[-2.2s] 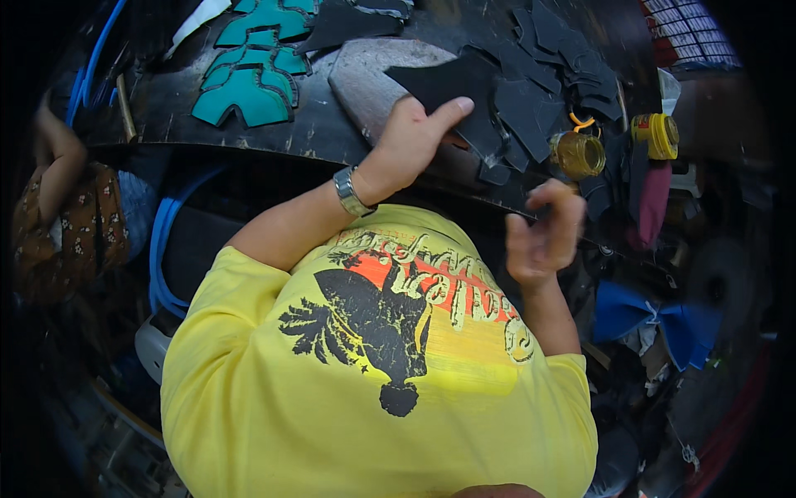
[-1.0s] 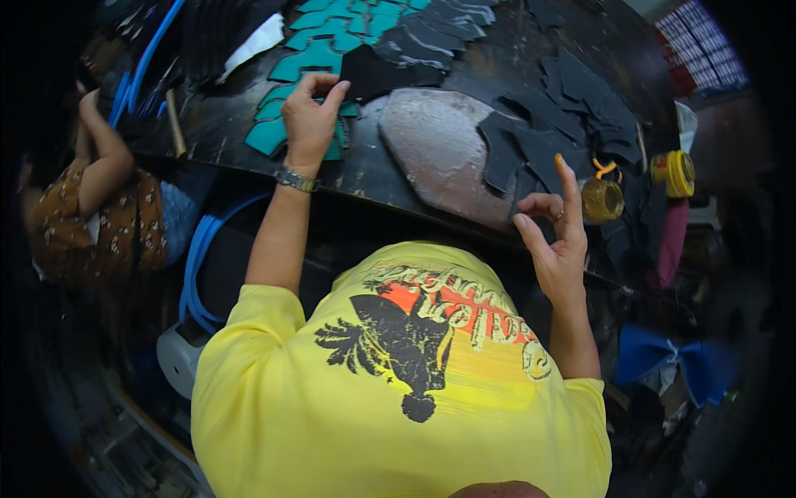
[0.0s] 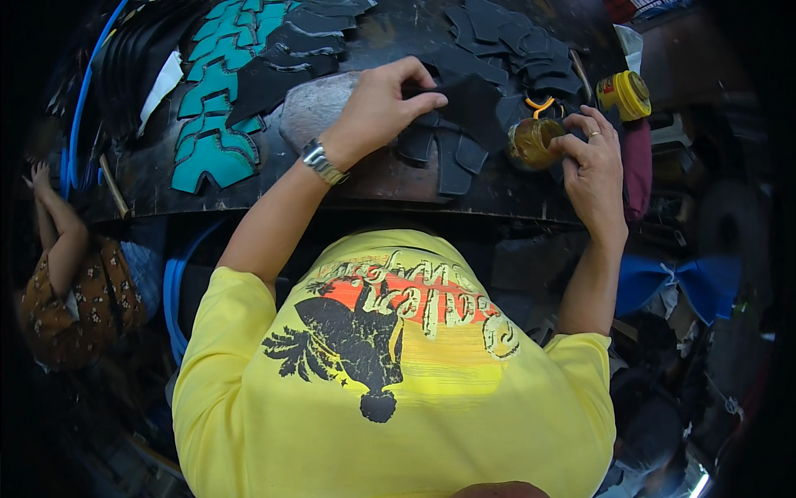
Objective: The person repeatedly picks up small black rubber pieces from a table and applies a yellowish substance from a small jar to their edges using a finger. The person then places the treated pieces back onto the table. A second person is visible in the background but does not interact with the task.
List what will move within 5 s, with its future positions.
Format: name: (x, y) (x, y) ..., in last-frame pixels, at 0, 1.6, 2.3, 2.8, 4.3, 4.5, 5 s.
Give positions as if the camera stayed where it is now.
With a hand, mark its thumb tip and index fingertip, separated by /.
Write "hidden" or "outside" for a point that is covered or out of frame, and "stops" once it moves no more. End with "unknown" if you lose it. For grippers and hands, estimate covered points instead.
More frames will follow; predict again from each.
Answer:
black rubber piece: (473, 107) (412, 131) (393, 111) (381, 107) (242, 107) stops
black rubber piece: (417, 139) (417, 139) (417, 139) (417, 139) (417, 139) (416, 111) (389, 123)
left hand: (441, 103)/(428, 88) (428, 147)/(438, 143) (420, 136)/(423, 124) (412, 128)/(413, 121) (352, 107)/(331, 70) (425, 120)/(401, 72) (390, 131)/(378, 97)
right hand: (572, 154)/(560, 144) (471, 176)/(459, 153) (485, 173)/(462, 152) (451, 208)/(426, 199) (606, 137)/(580, 120) (597, 134)/(568, 127) (548, 130)/(550, 128)

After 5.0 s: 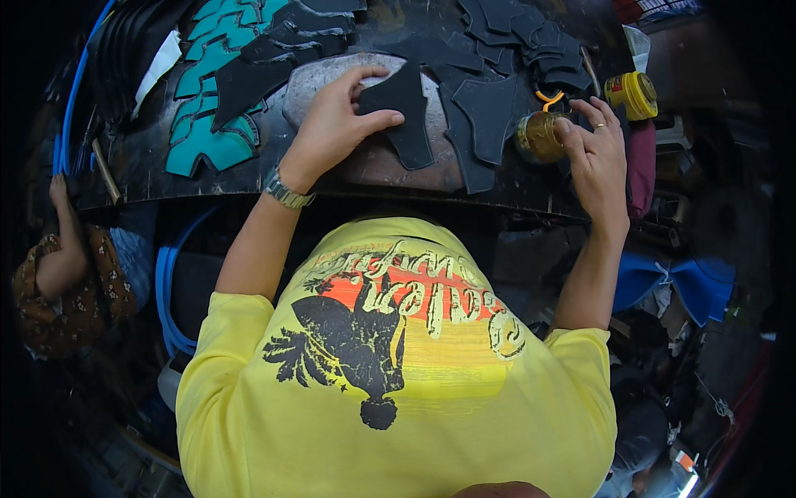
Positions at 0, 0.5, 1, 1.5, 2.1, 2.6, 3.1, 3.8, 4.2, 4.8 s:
black rubber piece: (400, 107) (432, 128) (456, 128) (449, 127) (448, 199) (441, 194) (437, 191) (444, 190) (442, 184) (436, 176)
left hand: (398, 116)/(387, 81) (431, 145)/(434, 125) (447, 147)/(454, 124) (443, 131)/(423, 76) (462, 183)/(475, 157) (453, 168)/(463, 144) (451, 170)/(460, 163) (455, 164)/(469, 139) (451, 149)/(469, 129) (445, 140)/(461, 125)
right hand: (560, 124)/(561, 121) (625, 134)/(619, 118) (527, 163)/(515, 134) (507, 169)/(528, 117) (511, 160)/(503, 147) (520, 169)/(500, 159) (585, 156)/(574, 135) (507, 161)/(486, 127) (503, 168)/(483, 140) (505, 178)/(489, 155)

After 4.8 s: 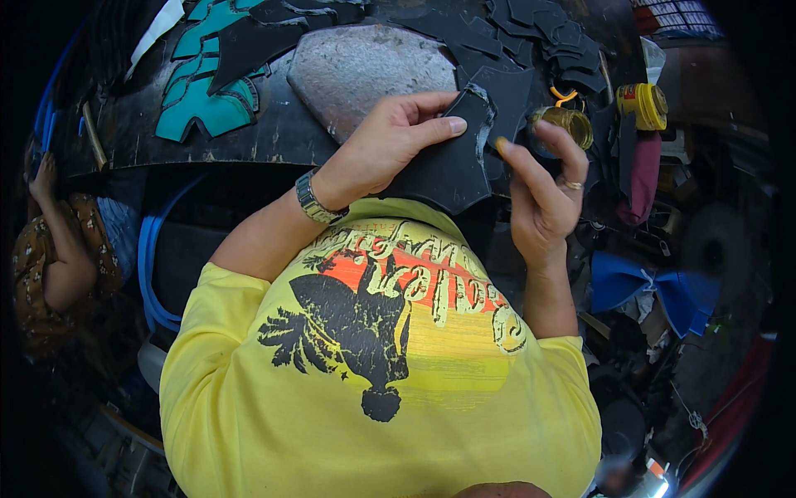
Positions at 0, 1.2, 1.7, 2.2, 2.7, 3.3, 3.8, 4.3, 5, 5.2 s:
black rubber piece: (448, 159) (291, 79) (254, 62) outside outside outside outside outside hidden hidden
black rubber piece: (454, 30) (454, 30) (454, 30) (454, 30) (454, 30) (454, 30) (466, 27) (476, 11) (507, 87) (500, 120)
left hand: (461, 124)/(477, 111) (290, 61)/(288, 37) (247, 34)/(247, 21) outside outside outside (437, 45)/outside (449, 19)/outside (474, 101)/(497, 49) (475, 134)/(498, 79)
right hand: (515, 170)/(505, 145) (529, 177)/(529, 159) (514, 171)/(519, 145) (484, 159)/(510, 133) (469, 171)/(514, 137) (472, 168)/(517, 133) (614, 173)/(596, 139) (554, 125)/(565, 130) (600, 190)/(624, 156) (541, 156)/(574, 107)

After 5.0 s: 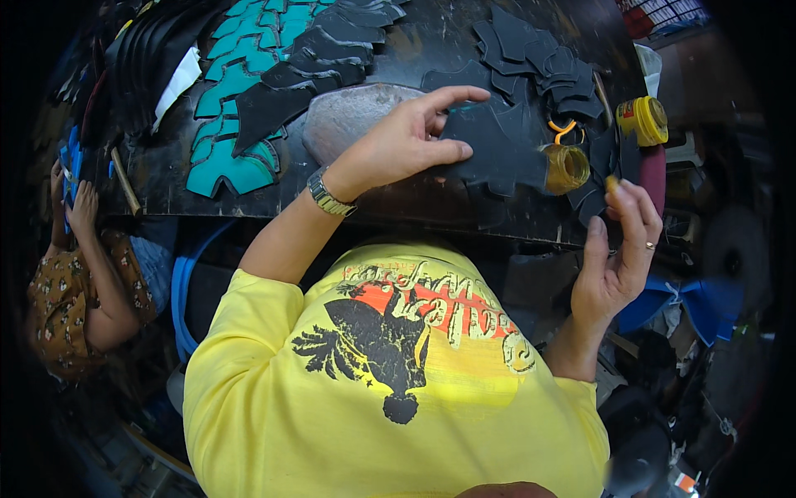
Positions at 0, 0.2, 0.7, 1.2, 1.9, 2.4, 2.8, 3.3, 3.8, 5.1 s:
black rubber piece: (491, 143) (489, 174) (464, 144) (460, 144) (448, 132) (443, 122) (439, 120) (435, 120) (456, 129) outside
left hand: (470, 153)/(487, 97) (472, 186)/(492, 127) (472, 171)/(483, 165) (472, 174)/(482, 159) (461, 151)/(477, 145) (459, 139)/(475, 139) (459, 138)/(473, 139) (456, 134)/(470, 137) (476, 158)/(480, 156) outside
right hand: (596, 223)/(613, 188) (536, 197)/(564, 145) (521, 181)/(534, 140) (504, 166)/(497, 129) (504, 196)/(491, 175) (519, 193)/(505, 171) (529, 188)/(519, 166) (502, 195)/(484, 177) (498, 189)/(574, 124) (563, 198)/(601, 157)

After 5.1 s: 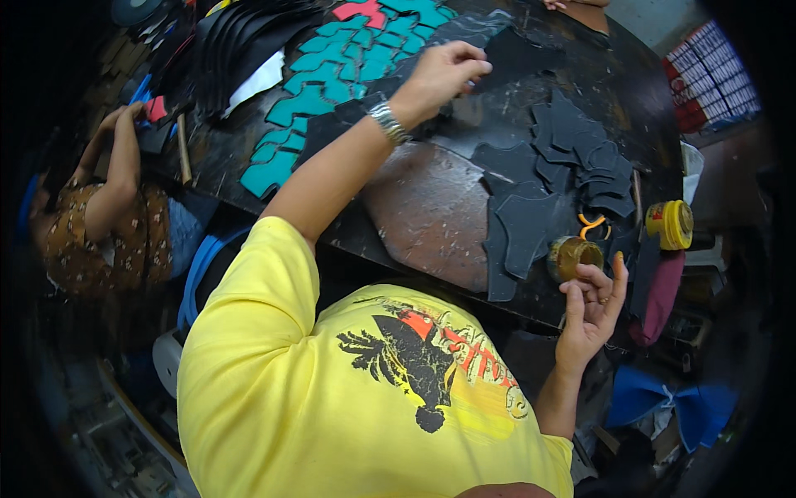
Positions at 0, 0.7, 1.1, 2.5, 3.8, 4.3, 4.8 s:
black rubber piece: (507, 57) (319, 150) stops
black rubber piece: (526, 228) (526, 228) (526, 228) (530, 239) (485, 285) (491, 277) (487, 269)
left hand: (487, 67)/(485, 63) (297, 156)/(295, 153) (301, 147)/(289, 125) (520, 227)/(549, 232) (501, 268)/(516, 257) (507, 255)/(521, 239) (503, 244)/(517, 233)
right hand: (571, 287)/(616, 256) (507, 292)/(536, 244) (541, 293)/(575, 254) (586, 308)/(589, 284) (543, 291)/(539, 274) (547, 289)/(539, 262) (516, 300)/(506, 287)

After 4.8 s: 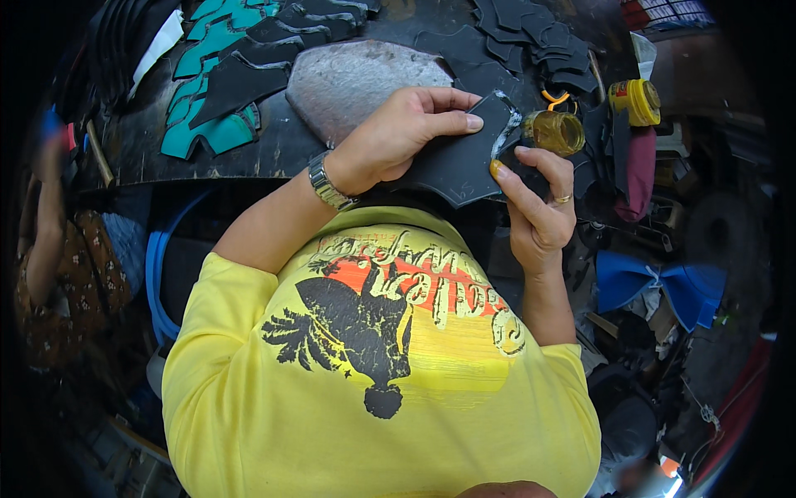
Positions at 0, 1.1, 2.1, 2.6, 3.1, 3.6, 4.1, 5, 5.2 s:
black rubber piece: (463, 156) (281, 46) outside hidden hidden hidden hidden hidden hidden
black rubber piece: (480, 143) (480, 143) (480, 143) (484, 137) (503, 130) (465, 116) (467, 130) (481, 134) (479, 133)
left hand: (476, 123)/(485, 113) (280, 30)/(280, 2) outside (475, 144)/(486, 97) (489, 135)/(490, 99) (479, 147)/(484, 137) (474, 148)/(482, 138) (489, 150)/(500, 138) (490, 147)/(501, 136)
right hand: (503, 184)/(493, 169) (506, 175)/(525, 145) (573, 179)/(604, 154) (583, 161)/(573, 142) (586, 166)/(632, 136) (504, 161)/(542, 104) (560, 128)/(566, 127) (540, 159)/(533, 120) (530, 156)/(522, 119)

